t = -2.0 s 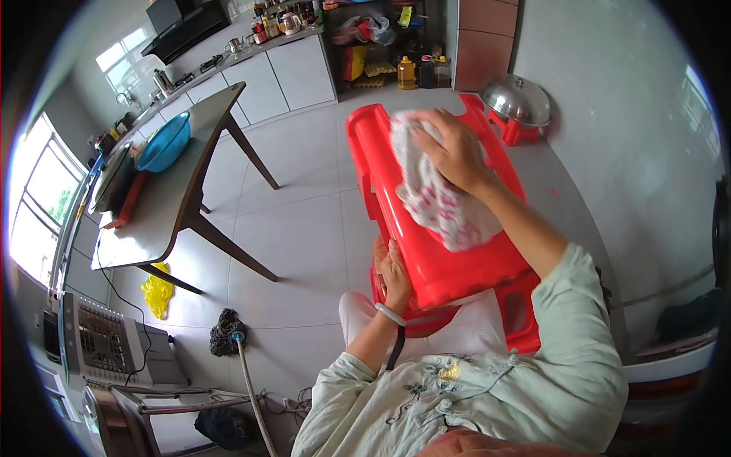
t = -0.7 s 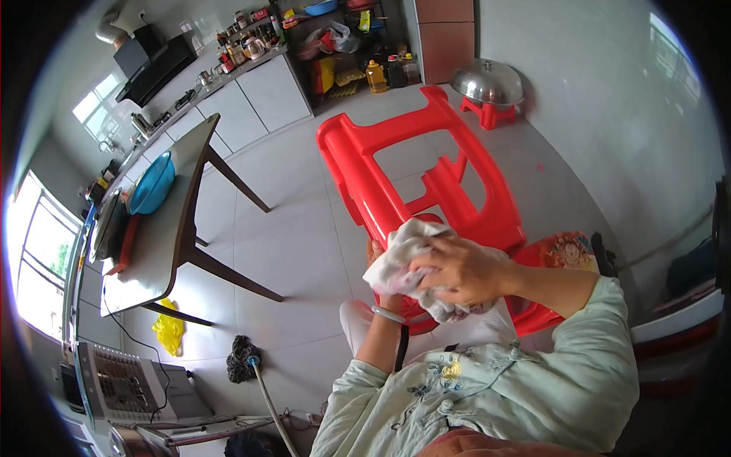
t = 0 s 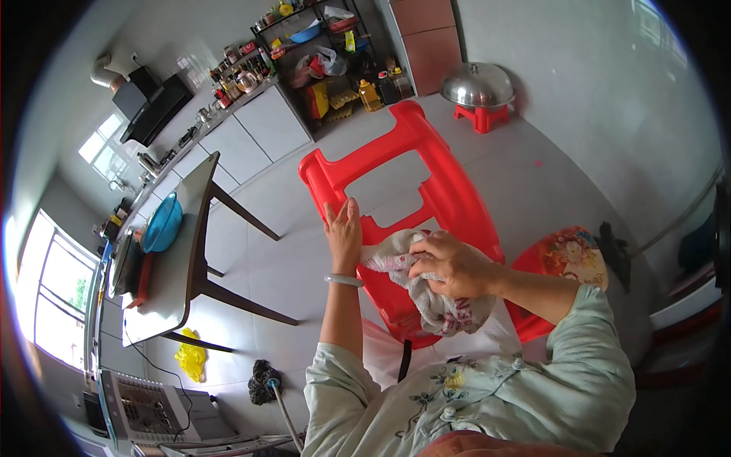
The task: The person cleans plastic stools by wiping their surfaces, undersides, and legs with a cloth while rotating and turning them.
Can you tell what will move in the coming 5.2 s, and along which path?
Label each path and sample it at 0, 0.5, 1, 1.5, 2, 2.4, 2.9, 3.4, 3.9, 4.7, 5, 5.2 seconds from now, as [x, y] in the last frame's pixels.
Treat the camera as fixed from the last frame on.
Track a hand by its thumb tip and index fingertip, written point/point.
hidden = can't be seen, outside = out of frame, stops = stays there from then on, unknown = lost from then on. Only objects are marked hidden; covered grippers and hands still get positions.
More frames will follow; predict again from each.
tall red plastic stool: [402, 211] [400, 224] [400, 222] [402, 216] [403, 218] [404, 224] [404, 226] [403, 225] [396, 224] [396, 223] [394, 227] [394, 229]
white cloth with pink print: [425, 280] [384, 190] [411, 160] [424, 143] [458, 186] [456, 243] [397, 284] [459, 219] [397, 181] [336, 176] [320, 190] [338, 190]
left hand: [349, 204]/[346, 197] [374, 223]/[349, 198] [367, 227]/[348, 200] [363, 230]/[345, 200] [365, 229]/[348, 199] [367, 223]/[349, 198] [366, 228]/[348, 200] [368, 229]/[350, 198] [368, 230]/[346, 201] [369, 225]/[344, 202] [351, 216]/[332, 212] [327, 208]/[313, 212]
right hand: [431, 280]/[418, 274] [364, 162]/[347, 157] [391, 139]/[380, 135] [409, 133]/[403, 123] [443, 177]/[434, 163] [464, 278]/[451, 261] [407, 329]/[397, 326] [452, 185]/[438, 178] [368, 156]/[361, 149] [324, 184]/[312, 177] [321, 208]/[308, 206] [338, 216]/[324, 210]

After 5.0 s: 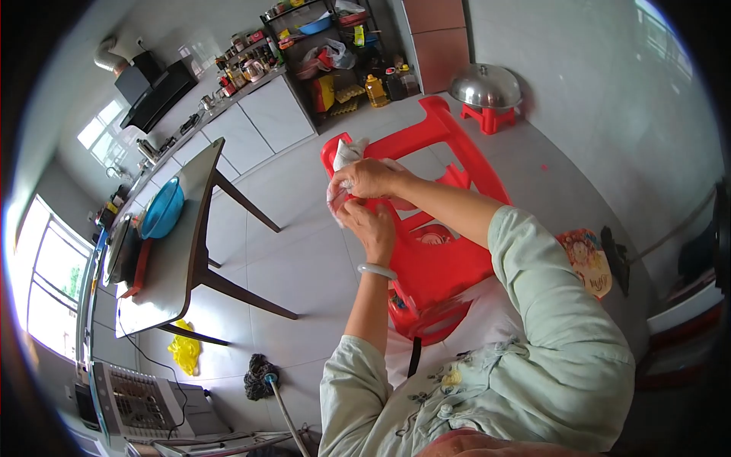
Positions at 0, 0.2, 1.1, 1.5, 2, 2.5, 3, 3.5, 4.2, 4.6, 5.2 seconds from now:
white cloth with pink print: [348, 174] [367, 174] [470, 241] [499, 181] [456, 142] [464, 134] [478, 125] [443, 125] [483, 169] [516, 218] [525, 255]
left hand: [378, 203]/[359, 197] [356, 192]/[338, 196] [404, 199]/[383, 176] [401, 203]/[385, 177] [394, 211]/[378, 185] [394, 210]/[379, 185] unknown
right hand: [349, 192]/[335, 189] [365, 201]/[351, 195] [463, 292]/[445, 294] [501, 185]/[491, 167] [450, 142]/[453, 130] [442, 138]/[440, 128] [447, 137]/[447, 125] [438, 119]/[438, 113] [491, 184]/[484, 164] [512, 242]/[509, 222] [514, 205]/[497, 206]

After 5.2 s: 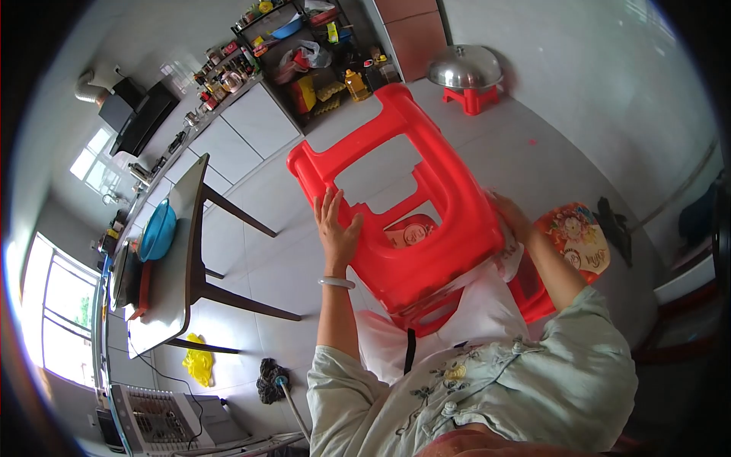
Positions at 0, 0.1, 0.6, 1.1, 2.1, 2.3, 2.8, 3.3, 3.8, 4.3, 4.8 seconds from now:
white cloth with pink print: [505, 240] [506, 241] [471, 221] [462, 230] [327, 190] [322, 185] [358, 248] [354, 174] [420, 106] [436, 146] [454, 229]
left hand: [358, 216]/[341, 191] [356, 219]/[338, 195] [343, 235]/[331, 222] [350, 241]/[367, 227] [350, 244]/[370, 234] stops
right hand: [487, 190]/[471, 191] [485, 193]/[468, 198] [432, 214]/[443, 202] [398, 241]/[401, 221] [312, 185]/[310, 178] [308, 178]/[307, 171] [347, 238]/[342, 226] [337, 145]/[338, 134] [417, 76]/[421, 69] [437, 143]/[433, 129] [458, 270]/[447, 253]

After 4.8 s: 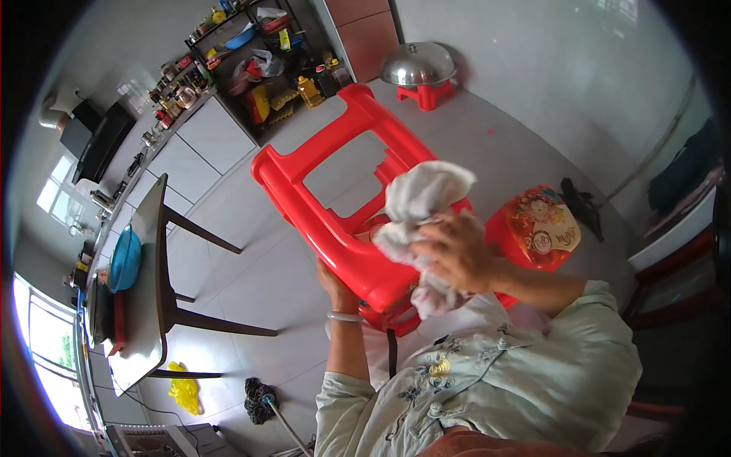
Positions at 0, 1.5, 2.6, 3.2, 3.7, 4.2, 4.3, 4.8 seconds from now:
tall red plastic stool: [368, 203] [360, 207] [362, 198] [361, 200] [336, 181] [340, 198] stops
white cloth with pink print: [423, 223] [470, 227] [483, 231] [462, 183] [465, 176] [458, 220] [459, 219] [454, 195]
left hand: [319, 252]/[332, 238] [319, 255]/[330, 242] [319, 252]/[331, 240] [287, 237]/[310, 229] [245, 227]/[259, 207] [270, 263]/[288, 258] [257, 259]/[278, 250] [248, 242]/[257, 231]
right hand: [431, 264]/[418, 248] [464, 194]/[462, 181] [464, 180]/[453, 180] [414, 144]/[407, 145] [432, 118]/[414, 115] [434, 185]/[423, 186] [435, 178]/[424, 179] [426, 142]/[417, 145]

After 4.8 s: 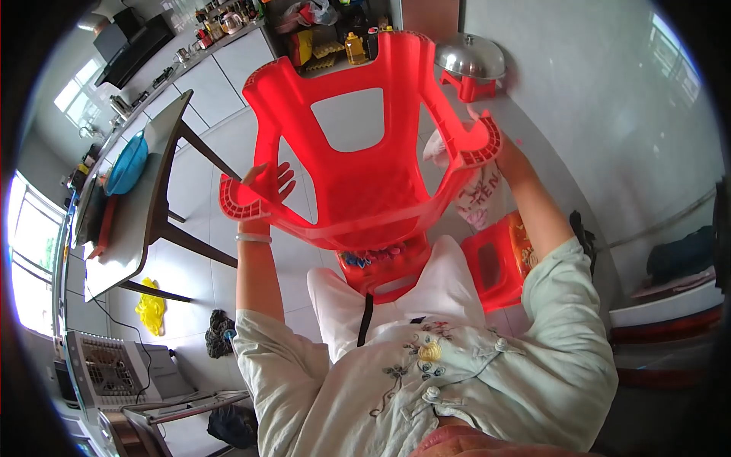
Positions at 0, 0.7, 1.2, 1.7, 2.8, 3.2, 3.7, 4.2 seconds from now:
tall red plastic stool: [363, 154] [367, 182] [375, 194] [388, 212] [382, 207] [381, 209] [378, 217] [377, 217]
white cloth with pink print: [472, 183] [466, 177] [470, 191] [485, 227] [381, 161] [388, 174] [438, 234] [376, 177]
left hand: [258, 168]/[269, 160] [309, 233]/[302, 207] [250, 253]/[238, 211] [331, 219]/[315, 184] [313, 171]/[306, 145] [319, 166]/[311, 142] [312, 169]/[307, 145] [307, 176]/[302, 151]
right hand: [461, 124]/[451, 124] [456, 166]/[449, 148] [458, 178]/[454, 165] [467, 209]/[472, 205] [371, 175]/[372, 162] [388, 195]/[389, 184] [436, 248]/[434, 240] [368, 187]/[366, 180]

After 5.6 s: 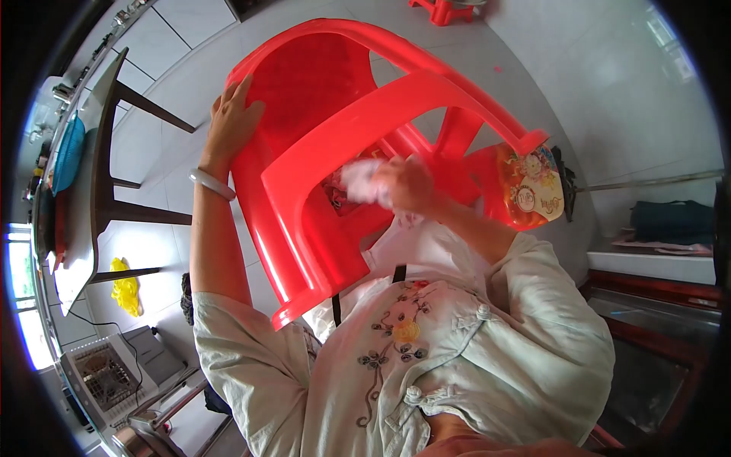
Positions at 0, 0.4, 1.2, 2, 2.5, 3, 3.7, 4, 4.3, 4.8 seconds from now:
tall red plastic stool: [354, 160] [360, 153] [356, 153] [357, 157] [358, 140] [362, 130] [362, 122] [362, 121] [351, 124] [348, 124]
white cloth with pink print: [371, 183] [432, 195] [310, 123] [375, 220] [439, 180] [437, 177] [343, 243] [361, 241] [377, 162] [350, 82]
left hand: [257, 105]/[248, 75] [266, 94]/[255, 67] [260, 107]/[249, 77] [257, 107]/[245, 82] [259, 169]/[275, 151] [289, 205]/[283, 190] [386, 76]/[355, 79] [309, 92]/[287, 81] [302, 108]/[279, 91] [310, 111]/[288, 100]
right hand: [389, 195]/[383, 188] [438, 209]/[432, 195] [328, 118]/[317, 111] [377, 232]/[362, 222] [466, 169]/[469, 154] [459, 161]/[458, 149] [365, 222]/[349, 214] [378, 224]/[366, 220] [384, 126]/[380, 118] [356, 80]/[343, 72]

